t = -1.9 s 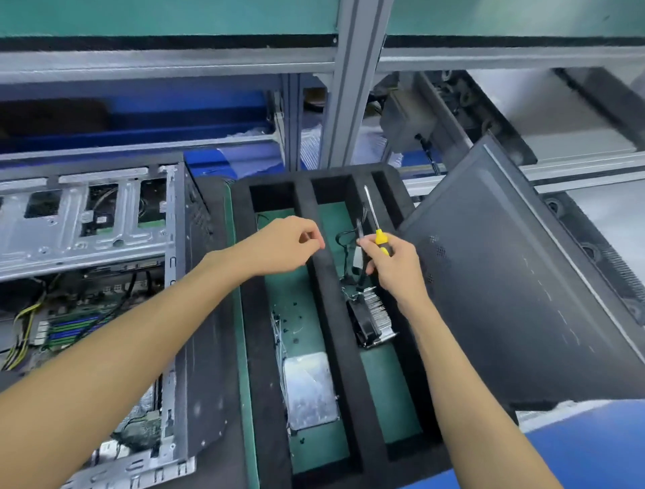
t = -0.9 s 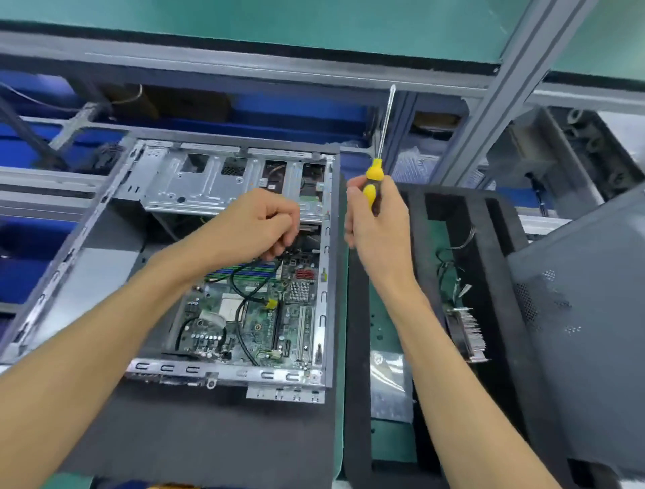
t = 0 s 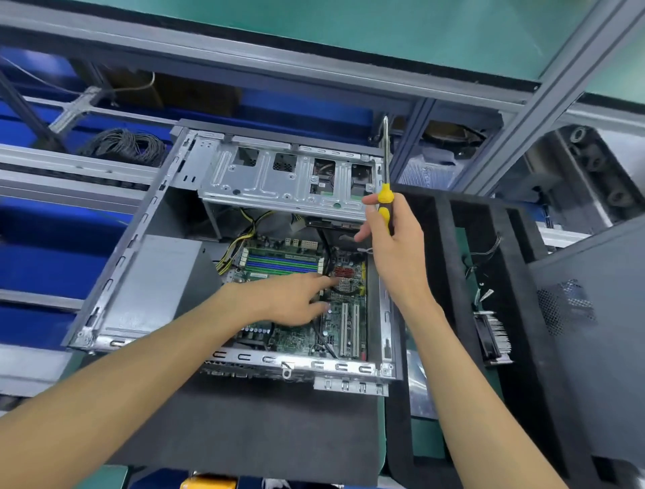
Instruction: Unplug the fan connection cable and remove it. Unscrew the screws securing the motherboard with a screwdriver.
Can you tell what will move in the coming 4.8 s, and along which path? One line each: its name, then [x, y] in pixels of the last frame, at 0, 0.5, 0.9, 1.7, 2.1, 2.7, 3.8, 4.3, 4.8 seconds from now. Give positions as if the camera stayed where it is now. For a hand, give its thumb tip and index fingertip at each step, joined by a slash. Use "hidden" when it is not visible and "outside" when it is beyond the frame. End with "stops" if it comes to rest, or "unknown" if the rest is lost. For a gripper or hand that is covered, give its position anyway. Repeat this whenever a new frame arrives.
yellow-handled screwdriver: [386, 190] [390, 189] [389, 189] [299, 205] [303, 207] [257, 231] [351, 239] outside outside
black and yellow power cable bundle with white tag: [240, 240] [257, 217] [238, 227] [245, 225] [230, 240] [226, 240] hidden hidden hidden
left hand: [330, 303]/[343, 274] [288, 236]/[293, 252] [256, 183]/[235, 211] [231, 259]/[255, 252] [228, 228]/[198, 232] [190, 211]/[192, 218] [253, 272]/[278, 264] outside outside
right hand: [374, 207]/[364, 203] [378, 208]/[368, 206] [377, 207]/[367, 206] [310, 213]/[307, 211] [306, 205]/[315, 202] [251, 225]/[265, 219] [347, 288]/[339, 263] outside outside

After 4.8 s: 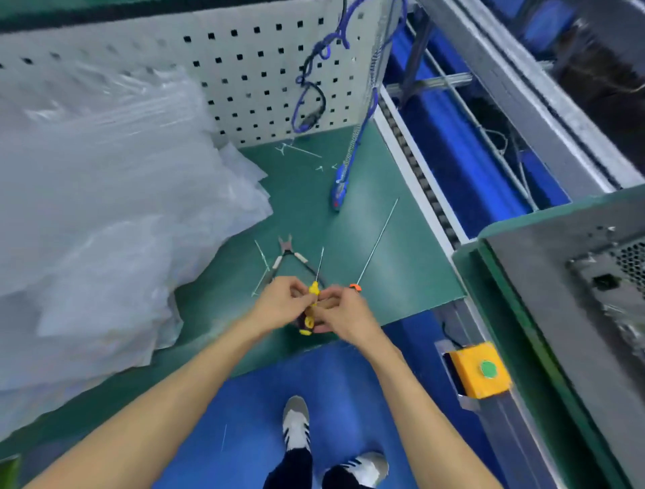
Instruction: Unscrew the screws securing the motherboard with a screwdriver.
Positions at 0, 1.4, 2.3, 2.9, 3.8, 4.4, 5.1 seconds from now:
long orange-and-black screwdriver: [358, 285] outside outside outside outside outside outside
left hand: [313, 297]/[308, 299] outside outside outside outside outside outside
right hand: [308, 311]/[314, 304] outside outside outside outside outside outside

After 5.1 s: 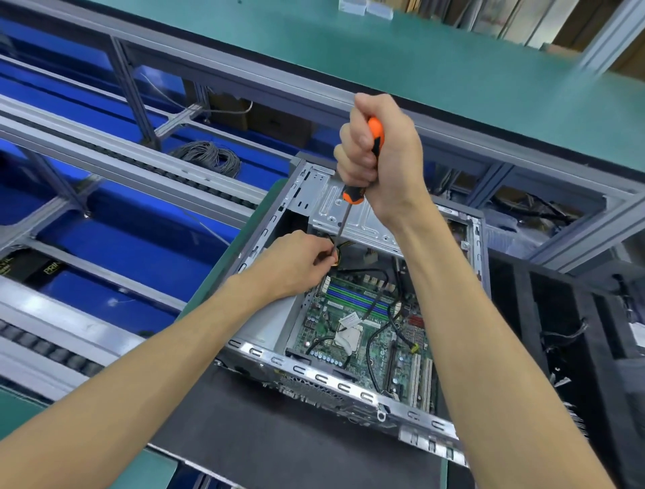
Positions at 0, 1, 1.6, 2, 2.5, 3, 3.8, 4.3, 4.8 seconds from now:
long orange-and-black screwdriver: [352, 196] [339, 188] [342, 189] [341, 190] [334, 179] [344, 176] [348, 186] [351, 192] [397, 162]
black and yellow power cable bundle with white tag: [335, 259] [330, 259] [328, 264] [330, 264] [321, 269] [321, 276] [331, 264] [327, 265] [324, 266]
left hand: [336, 254]/[328, 264] [331, 250]/[319, 263] [331, 249]/[327, 254] [332, 249]/[327, 254] [338, 246]/[315, 252] [336, 252]/[326, 251] [332, 253]/[321, 255] [338, 259]/[322, 253] [315, 240]/[328, 247]
right hand: [353, 108]/[369, 147] [355, 81]/[337, 126] [371, 84]/[331, 116] [326, 113]/[340, 142] [304, 138]/[318, 157] [307, 153]/[315, 172] [313, 169]/[322, 189] [318, 169]/[337, 214] [361, 140]/[380, 180]

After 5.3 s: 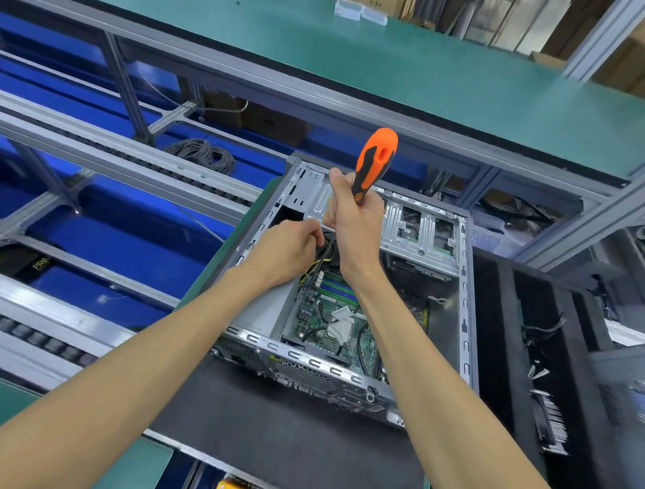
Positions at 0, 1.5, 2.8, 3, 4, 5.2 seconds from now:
long orange-and-black screwdriver: [358, 194] [539, 214] [502, 233] [501, 233] [478, 233] [461, 231]
left hand: [306, 236]/[317, 246] [390, 313]/[393, 313] [406, 302]/[404, 301] [406, 303]/[404, 301] [415, 299]/[404, 303] [402, 299]/[398, 300]
right hand: [329, 174]/[341, 213] [509, 176]/[527, 220] [475, 200]/[493, 237] [473, 201]/[491, 239] [444, 204]/[455, 215] [489, 183]/[478, 157]

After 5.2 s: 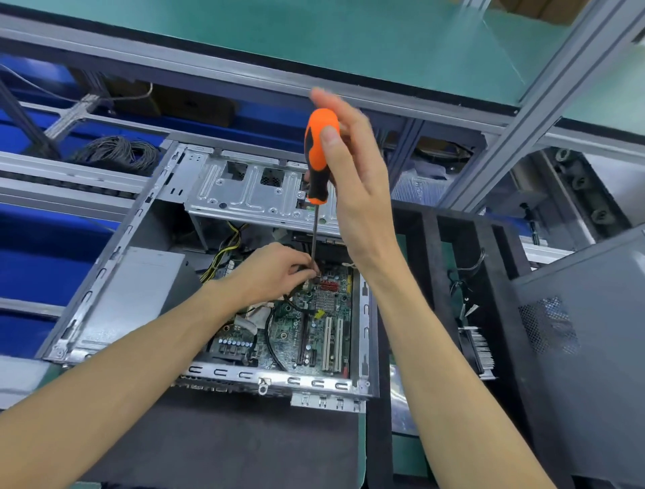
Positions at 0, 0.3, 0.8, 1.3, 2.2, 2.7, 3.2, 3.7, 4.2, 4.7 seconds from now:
long orange-and-black screwdriver: [317, 196] [325, 199] [323, 217] [341, 207] [333, 204] [334, 196] [342, 179] [331, 181] [325, 179] [351, 160]
left hand: [314, 273]/[312, 275] [317, 271]/[312, 275] [320, 274]/[308, 280] [325, 272]/[318, 274] [327, 269]/[309, 285] [321, 266]/[308, 268] [329, 265]/[310, 264] [326, 261]/[326, 256] [316, 257]/[316, 261] [285, 236]/[292, 258]
right hand: [328, 136]/[316, 107] [336, 132]/[316, 121] [311, 110]/[313, 159] [383, 106]/[358, 154] [358, 99]/[317, 140] [329, 121]/[314, 150] [305, 154]/[315, 174] [297, 170]/[317, 193] [296, 171]/[305, 191] [320, 149]/[338, 176]

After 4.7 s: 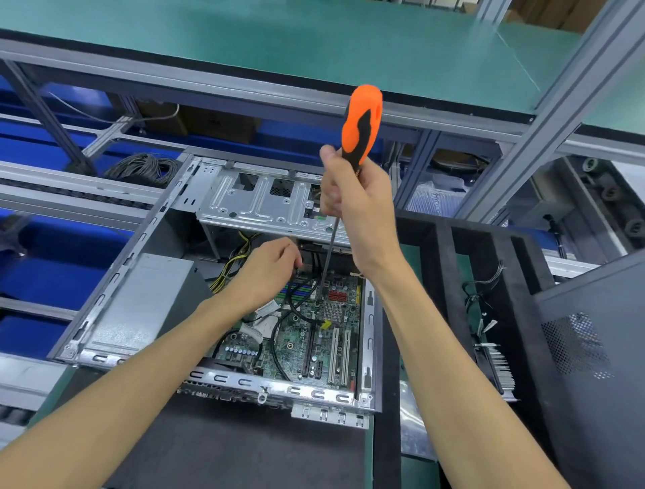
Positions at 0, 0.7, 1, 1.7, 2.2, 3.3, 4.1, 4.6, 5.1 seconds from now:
long orange-and-black screwdriver: [351, 166] [388, 153] [402, 152] [417, 164] [398, 190] [391, 193] [388, 186] [387, 189] [383, 197]
left hand: [292, 245]/[298, 266] [298, 266]/[296, 290] [313, 316]/[310, 326] [325, 357]/[322, 345] [332, 342]/[315, 345] [308, 277]/[297, 277] [308, 274]/[297, 274] [314, 273]/[303, 277] [331, 282]/[341, 291]
right hand: [321, 156]/[338, 182] [369, 109]/[382, 150] [382, 111]/[402, 149] [383, 153]/[399, 182] [369, 179]/[386, 207] [365, 182]/[380, 210] [359, 180]/[376, 201] [366, 162]/[372, 192] [392, 166]/[374, 153]

